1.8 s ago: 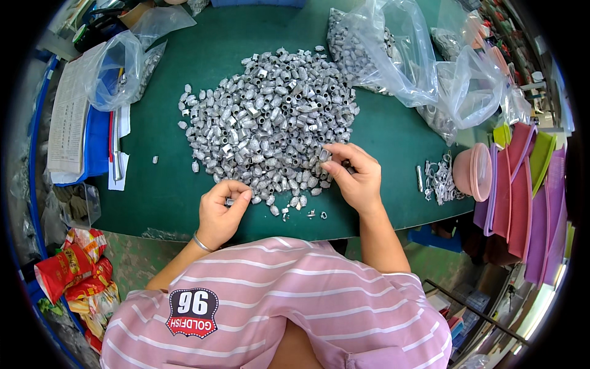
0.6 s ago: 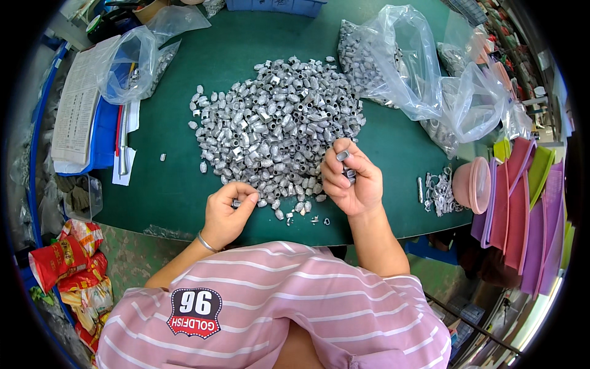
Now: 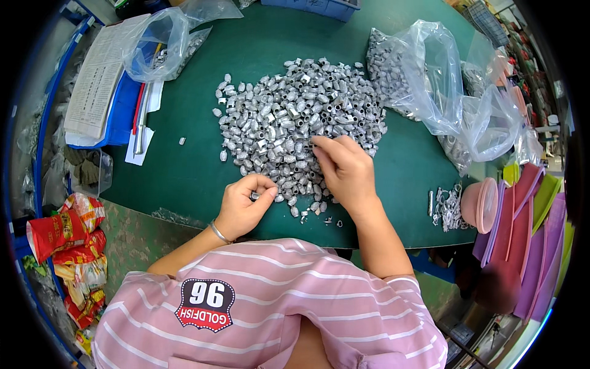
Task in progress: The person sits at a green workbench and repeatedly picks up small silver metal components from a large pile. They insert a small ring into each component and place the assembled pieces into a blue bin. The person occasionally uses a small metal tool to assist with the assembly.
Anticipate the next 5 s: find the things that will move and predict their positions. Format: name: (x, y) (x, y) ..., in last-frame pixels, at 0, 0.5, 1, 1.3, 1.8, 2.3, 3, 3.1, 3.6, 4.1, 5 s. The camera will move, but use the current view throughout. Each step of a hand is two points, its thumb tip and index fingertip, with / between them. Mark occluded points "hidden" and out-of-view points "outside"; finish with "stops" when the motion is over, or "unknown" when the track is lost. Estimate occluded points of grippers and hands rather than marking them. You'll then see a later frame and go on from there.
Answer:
handful of small silver metal components: (355, 181) (342, 184) (346, 181) (344, 179) (340, 174) (340, 187) (159, 57) (153, 43) (155, 58) stops
handful of small silver metal components: hidden hidden hidden hidden hidden hidden hidden hidden hidden (256, 156) (271, 160)
right hand: (319, 152)/(318, 142) (342, 163)/(333, 148) (352, 154)/(335, 153) (329, 164)/(328, 171) (321, 174)/(325, 162) (342, 166)/(332, 156) (327, 183)/(326, 176) (338, 185)/(337, 179) (299, 143)/(283, 127) (299, 143)/(291, 124) (308, 166)/(304, 149)

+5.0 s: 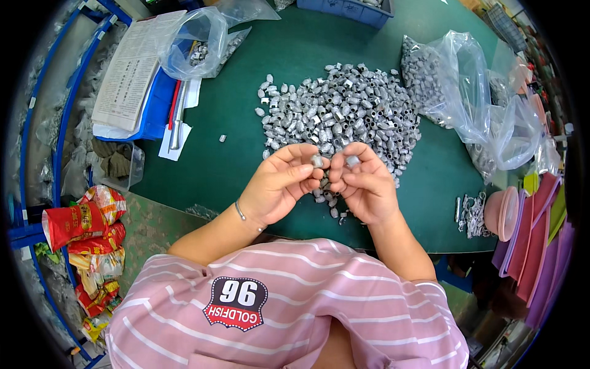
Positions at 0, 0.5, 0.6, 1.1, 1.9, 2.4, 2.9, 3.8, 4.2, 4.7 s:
handful of small silver metal components: (317, 161) (297, 165) (297, 166) (316, 172) (307, 154) (307, 148) (323, 165) (301, 167) (292, 167) (301, 181)
handful of small silver metal components: (351, 161) (332, 164) (334, 165) (340, 172) hidden hidden (341, 165) (341, 155) (341, 151) (342, 192)
left hand: (306, 167)/(313, 152) (307, 169)/(301, 158) (307, 173)/(302, 159) (304, 174)/(320, 162) (309, 160)/(310, 149) (304, 146)/(306, 142) (312, 166)/(327, 157) (310, 178)/(307, 167) (313, 177)/(309, 168) (325, 187)/(320, 174)
right hand: (353, 169)/(350, 153) (330, 168)/(335, 159) (333, 170)/(337, 161) (347, 174)/(339, 161) (352, 150)/(346, 137) (349, 144)/(351, 140) (353, 163)/(340, 153) (340, 150)/(343, 140) (343, 159)/(344, 147) (341, 171)/(334, 171)

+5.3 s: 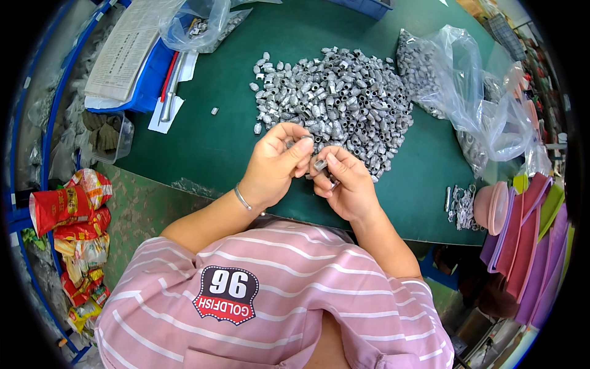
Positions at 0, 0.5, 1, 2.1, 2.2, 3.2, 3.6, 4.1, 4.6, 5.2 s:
handful of small silver metal components: (290, 143) (258, 155) hidden hidden hidden hidden hidden (299, 158) hidden hidden
handful of small silver metal components: (327, 173) hidden hidden hidden hidden hidden (366, 147) (363, 169) hidden hidden
left hand: (307, 142)/(308, 136) (281, 153)/(279, 152) (294, 167)/(294, 160) (303, 123)/(308, 109) (303, 123)/(309, 110) (317, 125)/(317, 114) (329, 142)/(330, 128) (315, 133)/(328, 127) (414, 285)/(422, 267) (397, 327)/(415, 317)
right hand: (332, 154)/(322, 158) (313, 163)/(312, 162) (309, 167)/(312, 160) (335, 103)/(337, 94) (337, 104)/(340, 95) (346, 126)/(359, 118) (345, 139)/(356, 132) (362, 147)/(350, 133) (326, 115)/(324, 107) (339, 126)/(351, 120)

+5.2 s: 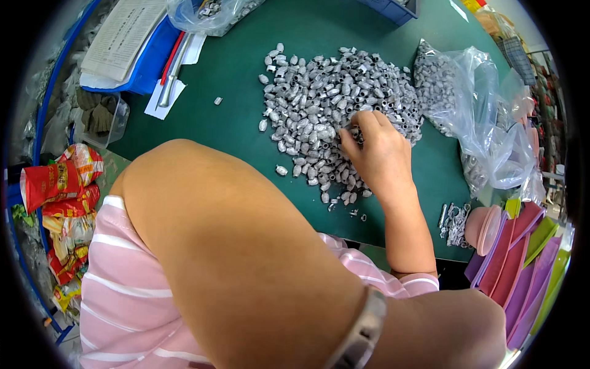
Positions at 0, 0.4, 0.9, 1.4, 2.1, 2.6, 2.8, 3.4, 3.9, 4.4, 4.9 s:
handful of small silver metal components: hidden hidden (301, 151) (305, 156) (305, 163) (305, 168) (306, 167) (309, 161) (312, 157) (307, 159) (307, 160)
handful of small silver metal components: hidden hidden (360, 159) (360, 186) hidden hidden hidden hidden hidden hidden (371, 192)
left hand: (388, 343)/(405, 336) (368, 296)/(393, 286) (328, 168)/(326, 147) (331, 169)/(336, 148) (339, 162)/(346, 150) (324, 146)/(332, 152) (321, 145)/(332, 152) (337, 159)/(341, 159) (331, 163)/(339, 144) (328, 160)/(336, 139) (328, 163)/(335, 144)
right hand: (344, 131)/(356, 128) (343, 138)/(345, 126) (346, 160)/(347, 144) (355, 158)/(344, 154) (351, 164)/(340, 155) (380, 131)/(387, 124) (376, 127)/(385, 119) (377, 137)/(381, 132) (375, 138)/(382, 132) (362, 153)/(368, 143) (371, 169)/(364, 158)

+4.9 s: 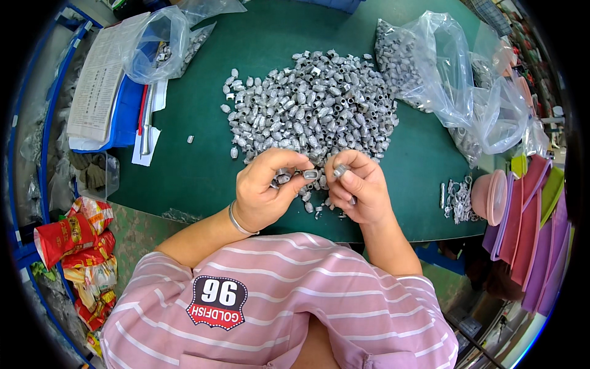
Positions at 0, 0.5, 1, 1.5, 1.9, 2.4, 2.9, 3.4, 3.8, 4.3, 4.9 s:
handful of small silver metal components: (281, 177) (282, 184) (283, 174) (284, 165) (281, 170) (279, 169) (277, 168) (278, 168) (280, 175) (214, 186) (166, 194)
handful of small silver metal components: (351, 196) (357, 179) hidden hidden hidden (361, 171) (358, 177) (357, 182) (349, 184) hidden hidden
hollow silver metal component: (311, 174) (312, 181) (310, 177) (316, 159) (318, 168) (316, 166) (314, 164) (315, 163) (315, 175) (232, 175) (172, 176)
left hand: (304, 175)/(303, 157) (303, 177)/(303, 165) (304, 173)/(312, 162) (306, 167)/(308, 155) (307, 172)/(308, 165) (306, 171)/(306, 163) (308, 173)/(304, 161) (308, 174)/(305, 162) (307, 177)/(308, 167) (250, 147)/(261, 142) (175, 183)/(172, 177)
right hand: (347, 173)/(339, 163) (341, 190)/(340, 178) (318, 179)/(320, 174) (343, 133)/(348, 128) (344, 134)/(349, 131) (354, 146)/(348, 136) (353, 149)/(342, 134) (354, 163)/(350, 153) (317, 182)/(318, 167) (235, 160)/(235, 151) (152, 151)/(149, 152)

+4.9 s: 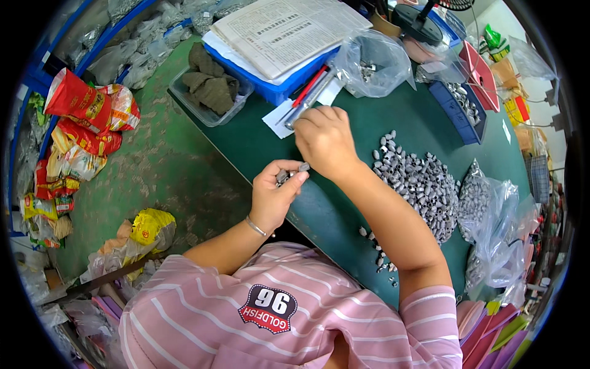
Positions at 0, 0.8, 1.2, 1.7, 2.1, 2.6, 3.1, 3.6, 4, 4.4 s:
handful of small silver metal components: (283, 176) (262, 188) (270, 194) (286, 205) (287, 211) (288, 209) (287, 211) (278, 205) (283, 212) (285, 211)
hollow silver metal component: (304, 167) (286, 177) (297, 185) (318, 194) (318, 198) (319, 197) (317, 195) (311, 190) (315, 196) (316, 194)
left hand: (303, 175)/(301, 167) (285, 185)/(282, 177) (293, 191)/(292, 183) (308, 197)/(309, 190) (310, 201)/(311, 194) (310, 199)/(311, 193) (309, 199)/(310, 194) (305, 194)/(304, 187) (309, 197)/(310, 192) (308, 195)/(310, 190)
right hand: (303, 132)/(301, 130) (277, 123)/(272, 120) (339, 165)/(332, 153) (341, 209)/(336, 198) (337, 214)/(337, 207) (335, 207)/(334, 203) (333, 204)/(333, 203) stops

